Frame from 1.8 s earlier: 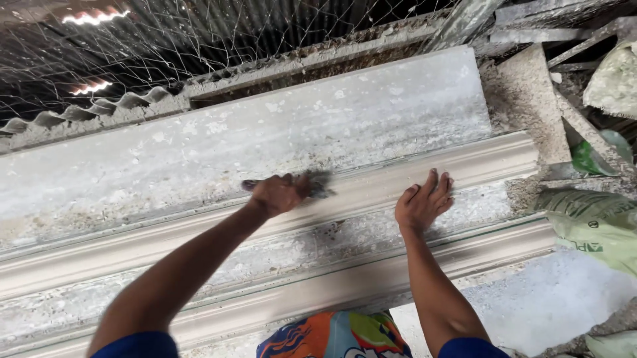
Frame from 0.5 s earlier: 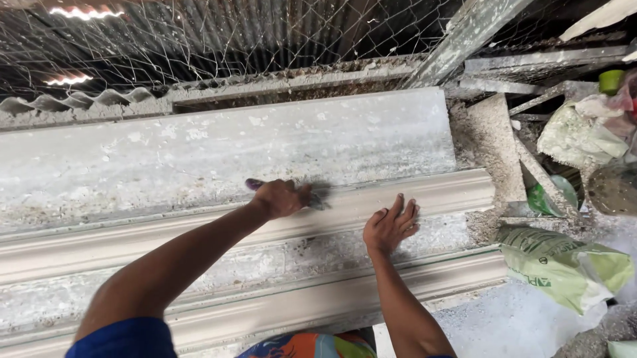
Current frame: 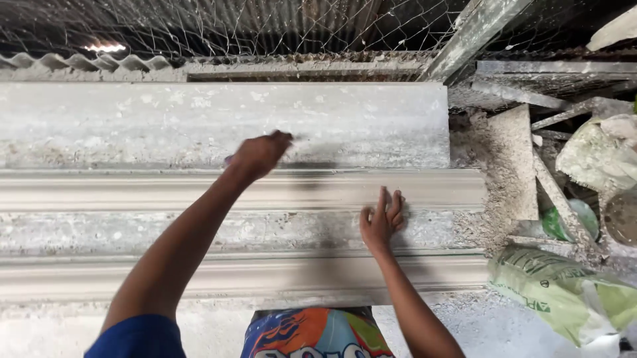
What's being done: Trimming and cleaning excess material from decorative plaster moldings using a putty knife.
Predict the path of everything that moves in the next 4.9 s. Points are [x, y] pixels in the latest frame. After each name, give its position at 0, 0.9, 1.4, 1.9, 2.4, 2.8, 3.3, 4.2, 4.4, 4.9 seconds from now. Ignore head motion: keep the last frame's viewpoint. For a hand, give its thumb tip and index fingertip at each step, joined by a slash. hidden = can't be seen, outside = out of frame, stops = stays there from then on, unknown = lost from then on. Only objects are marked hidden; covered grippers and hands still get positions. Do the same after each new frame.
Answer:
putty knife with dark purple handle: [259, 151] [303, 185] [318, 182] [340, 181] [357, 181] [363, 183] [378, 180] [409, 177] [414, 177] [428, 175]
left hand: [286, 147]/[291, 140] [317, 190]/[320, 185] [319, 189]/[330, 185] [345, 189]/[356, 182] [363, 188]/[372, 183] [370, 190]/[379, 185] [385, 187]/[393, 183] [420, 181]/[422, 179] [424, 181]/[425, 178] [439, 177]/[437, 176]
right hand: [369, 208]/[382, 187] [443, 224]/[456, 204] [448, 224]/[462, 204] [449, 226]/[463, 205] [446, 226]/[459, 205] [447, 224]/[459, 204] [447, 224]/[457, 203] [451, 223]/[464, 201] [451, 222]/[463, 200] [447, 219]/[458, 198]

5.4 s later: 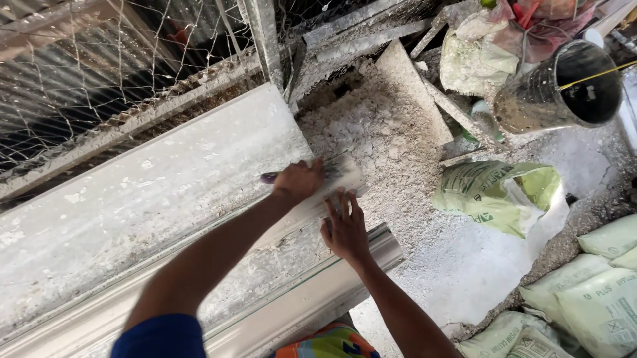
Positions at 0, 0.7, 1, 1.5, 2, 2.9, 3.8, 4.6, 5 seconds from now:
putty knife with dark purple handle: [301, 176] [325, 166] [313, 168] [285, 146] [181, 325] outside outside outside outside
left hand: [310, 175]/[311, 175] [338, 164]/[334, 163] [326, 168]/[324, 167] [296, 144]/[278, 143] [189, 329]/[184, 322] outside outside outside outside
right hand: [324, 221]/[325, 198] [325, 219]/[327, 196] [324, 220]/[326, 197] [319, 223]/[321, 200] [307, 233]/[308, 210] outside outside outside outside

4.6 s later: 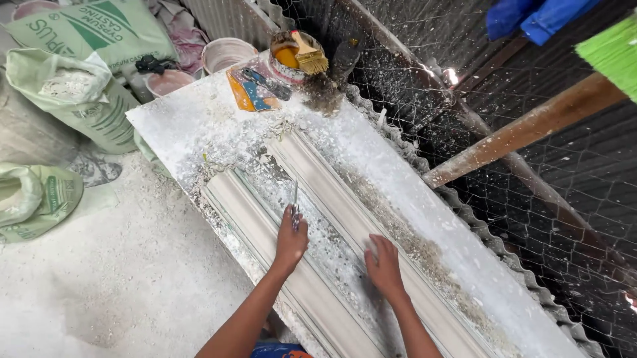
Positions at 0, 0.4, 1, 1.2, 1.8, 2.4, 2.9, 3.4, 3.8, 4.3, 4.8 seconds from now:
putty knife with dark purple handle: [296, 205] [299, 174] [299, 159] [305, 163] [302, 161] [294, 160] [276, 143] [264, 185] [258, 138] [261, 129] [272, 142]
left hand: [303, 220]/[293, 204] [312, 189]/[297, 178] [311, 177]/[297, 165] [318, 181]/[303, 170] [313, 176]/[299, 166] [304, 173]/[292, 165] [282, 149]/[271, 145] [267, 201]/[256, 190] [244, 142]/[252, 136] [242, 126]/[252, 131] [253, 141]/[263, 145]
right hand: [367, 253]/[370, 237] [353, 224]/[355, 206] [357, 218]/[360, 200] [357, 214]/[361, 197] [356, 217]/[359, 199] [355, 217]/[358, 200] [358, 218]/[360, 202] [352, 221]/[355, 203] [344, 214]/[351, 199] [321, 233]/[342, 227] [322, 230]/[344, 226]

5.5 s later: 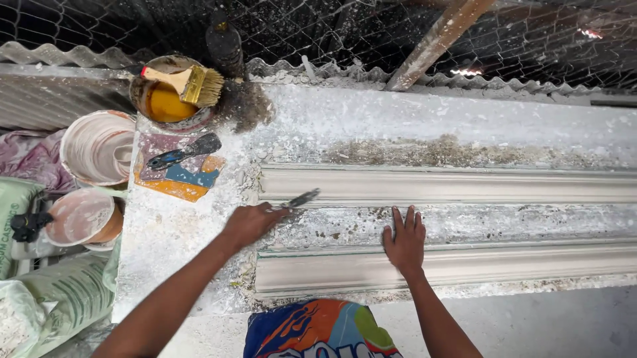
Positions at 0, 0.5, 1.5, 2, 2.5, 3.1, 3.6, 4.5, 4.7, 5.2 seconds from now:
putty knife with dark purple handle: [291, 205] [290, 206] [326, 202] [324, 202] [341, 200] [340, 199] [363, 198] [377, 196] [373, 196] [379, 199]
left hand: [278, 219]/[289, 212] [275, 222]/[286, 212] [312, 218]/[321, 212] [310, 219]/[320, 213] [328, 216]/[336, 210] [326, 214]/[334, 208] [352, 212]/[361, 206] [363, 212]/[370, 206] [363, 210]/[365, 207] [368, 213]/[369, 210]
right hand: [386, 228]/[394, 208] [387, 229]/[397, 208] [389, 226]/[395, 205] [388, 225]/[398, 203] [389, 225]/[398, 202] [389, 223]/[398, 200] [389, 222]/[398, 199] [390, 226]/[398, 203] [436, 231]/[442, 207] [506, 220]/[517, 201]

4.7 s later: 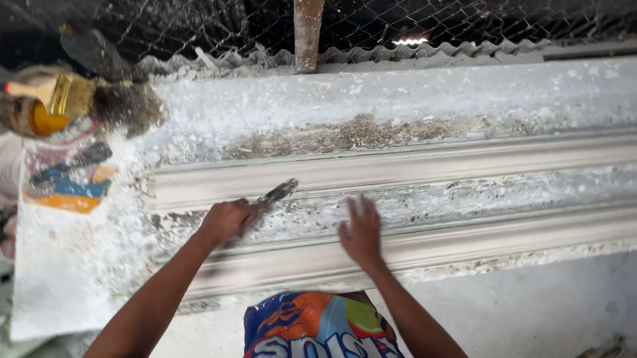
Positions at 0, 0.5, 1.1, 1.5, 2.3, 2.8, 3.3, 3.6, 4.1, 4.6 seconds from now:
putty knife with dark purple handle: [269, 198] [280, 199] [307, 196] [327, 195] [347, 190] [350, 192] [338, 191] [347, 191] [356, 188] [380, 186]
left hand: [254, 214]/[262, 209] [265, 216]/[270, 211] [293, 213]/[303, 205] [314, 213]/[322, 205] [334, 206]/[342, 200] [336, 210]/[345, 203] [325, 210]/[333, 202] [335, 207]/[344, 201] [344, 205]/[353, 198] [369, 202]/[377, 196]
right hand: [343, 226]/[348, 200] [422, 205]/[432, 184] [425, 204]/[436, 182] stops

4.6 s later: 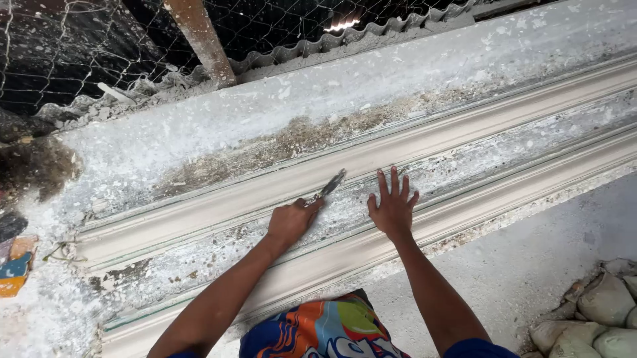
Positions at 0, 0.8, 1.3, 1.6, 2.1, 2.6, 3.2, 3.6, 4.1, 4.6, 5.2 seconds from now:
putty knife with dark purple handle: [322, 193] [334, 189] [346, 183] [374, 174] [386, 162] [415, 153] [402, 158] [419, 154] [435, 148] [444, 144] [444, 146]
left hand: [314, 212]/[322, 204] [324, 209]/[333, 199] [335, 203]/[340, 201] [366, 192]/[367, 186] [379, 182]/[379, 177] [409, 170]/[410, 164] [394, 177]/[396, 170] [412, 171]/[415, 164] [428, 167]/[433, 158] [438, 163]/[440, 155] [439, 165]/[436, 164]
right hand: [373, 198]/[381, 173] [371, 199]/[379, 173] [385, 194]/[393, 166] [437, 174]/[443, 149] [479, 147]/[490, 128] [478, 147]/[492, 127] [480, 147]/[493, 126] stops

